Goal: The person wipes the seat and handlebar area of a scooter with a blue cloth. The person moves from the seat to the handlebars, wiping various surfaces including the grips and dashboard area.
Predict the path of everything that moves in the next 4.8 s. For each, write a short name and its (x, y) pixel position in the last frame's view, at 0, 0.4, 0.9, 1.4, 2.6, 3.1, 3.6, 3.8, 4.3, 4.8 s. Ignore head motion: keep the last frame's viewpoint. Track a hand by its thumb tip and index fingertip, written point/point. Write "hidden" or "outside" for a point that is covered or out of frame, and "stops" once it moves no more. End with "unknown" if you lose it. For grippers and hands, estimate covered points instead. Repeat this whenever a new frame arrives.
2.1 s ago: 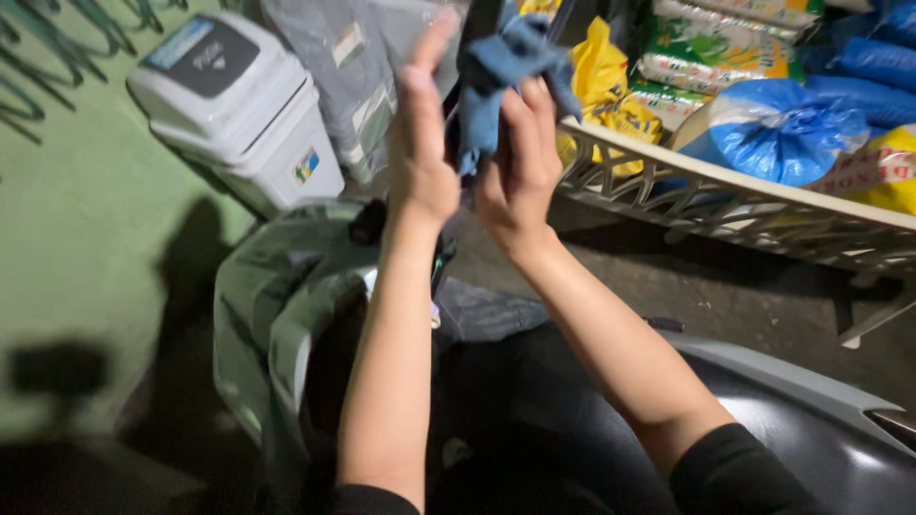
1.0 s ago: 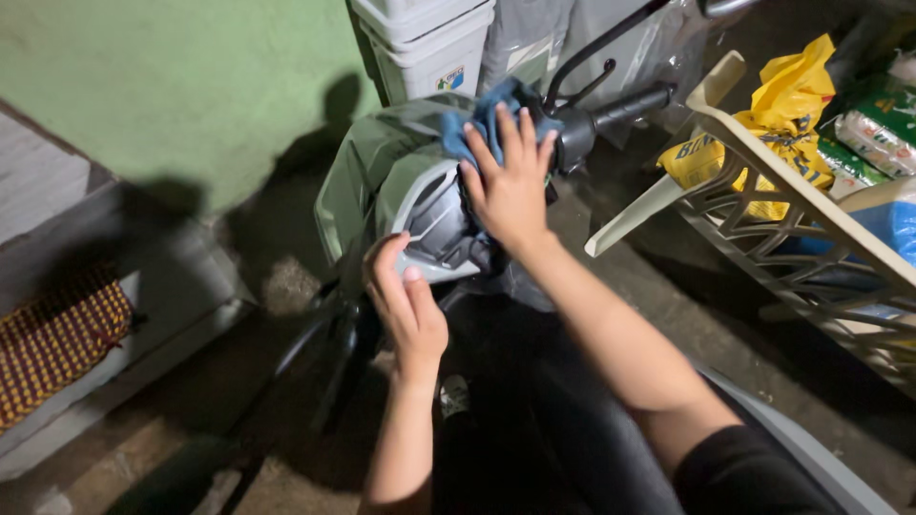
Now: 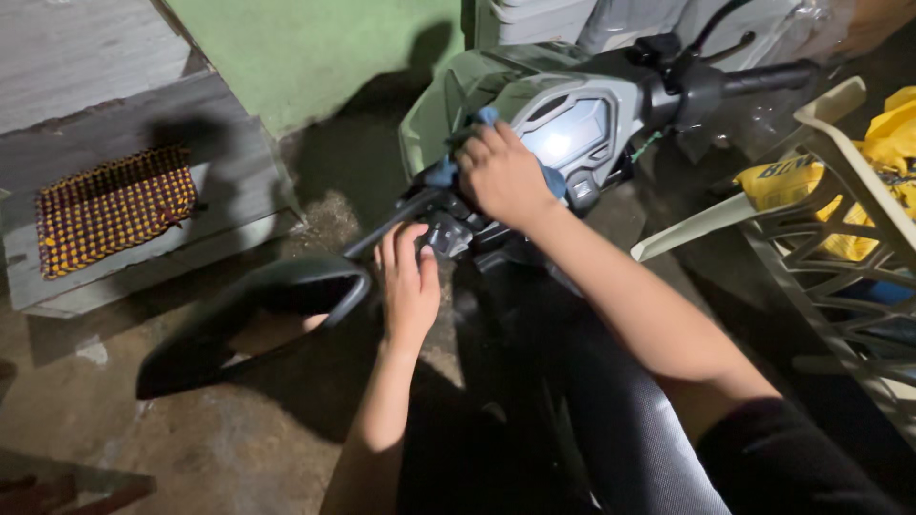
blue cloth: (494, 154) (513, 113) (497, 109) (516, 136) (434, 193) (498, 151) (545, 122) (559, 114) (582, 102) (551, 117)
left hand: (429, 250)/(424, 226) (401, 221)/(403, 194) (506, 166)/(495, 109) (511, 193)/(517, 148) (421, 209)/(430, 188) (488, 188)/(505, 136) (518, 148)/(552, 126) (527, 122)/(553, 75) (482, 116)/(490, 63) (469, 148)/(487, 104)
right hand: (467, 174)/(466, 156) (451, 122)/(460, 98) (539, 120)/(550, 73) (569, 129)/(579, 113) (531, 259)/(538, 251) (532, 296)/(540, 289) (531, 156)/(565, 142) (581, 156)/(596, 138) (560, 109)/(602, 79) (547, 144)/(573, 109)

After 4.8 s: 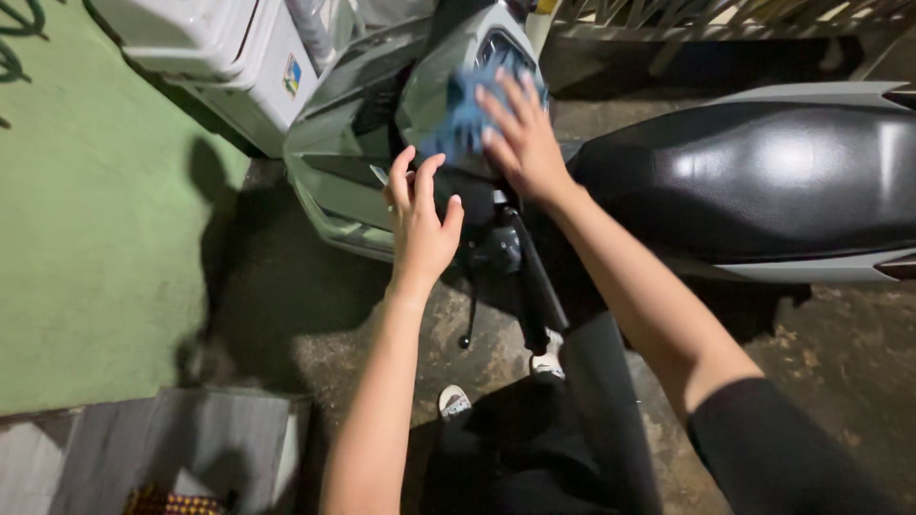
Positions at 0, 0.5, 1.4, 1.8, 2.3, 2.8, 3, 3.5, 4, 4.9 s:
blue cloth: (472, 114) (469, 144) (474, 226) (498, 297) (537, 146) (496, 203) (502, 206) (502, 250) (501, 260) (502, 119)
left hand: (456, 199)/(440, 155) (448, 200)/(439, 171) (462, 291)/(431, 262) (466, 302)/(436, 270) (499, 253)/(520, 235) (495, 236)/(509, 269) (495, 231)/(508, 265) (499, 241)/(509, 271) (469, 291)/(466, 264) (502, 157)/(498, 111)
right hand: (490, 135)/(483, 92) (490, 168)/(477, 131) (485, 264)/(483, 215) (516, 298)/(497, 283) (540, 176)/(532, 141) (504, 223)/(493, 196) (516, 215)/(509, 199) (485, 290)/(498, 246) (501, 296)/(493, 283) (481, 166)/(477, 115)

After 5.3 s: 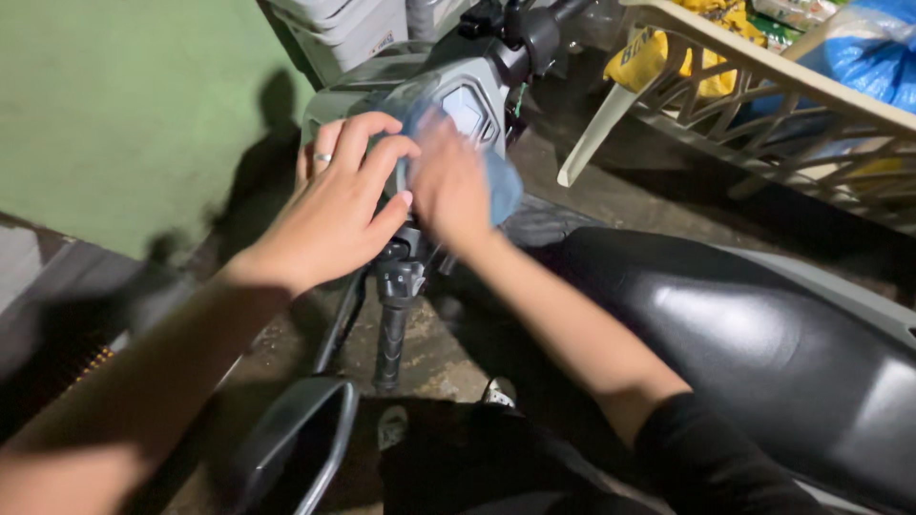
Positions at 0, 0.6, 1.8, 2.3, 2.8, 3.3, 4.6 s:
blue cloth: (465, 164) (491, 56) (389, 196) (444, 93) (471, 93) (584, 86) outside
left hand: (403, 205)/(410, 156) (401, 112)/(404, 74) outside (393, 76)/(388, 37) (465, 87)/(457, 30) outside (470, 8)/outside
right hand: (425, 173)/(427, 140) (534, 7)/outside (339, 223)/(347, 210) (444, 64)/(444, 44) (475, 130)/(476, 81) (578, 91)/(588, 77) outside

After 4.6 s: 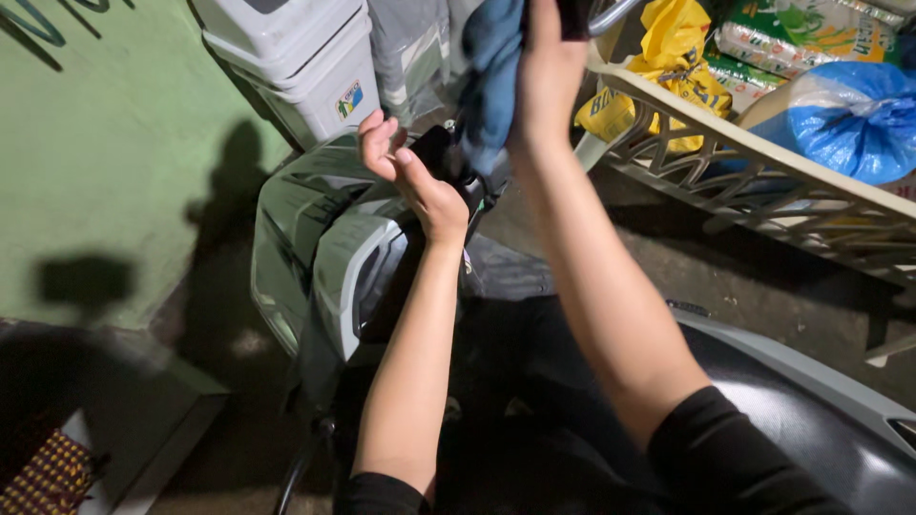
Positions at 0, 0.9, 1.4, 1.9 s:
blue cloth: (491, 79) (586, 39) outside (630, 1)
left hand: (402, 154)/(390, 126) (512, 67)/(516, 12) (509, 72)/(508, 22) (516, 72)/(510, 21)

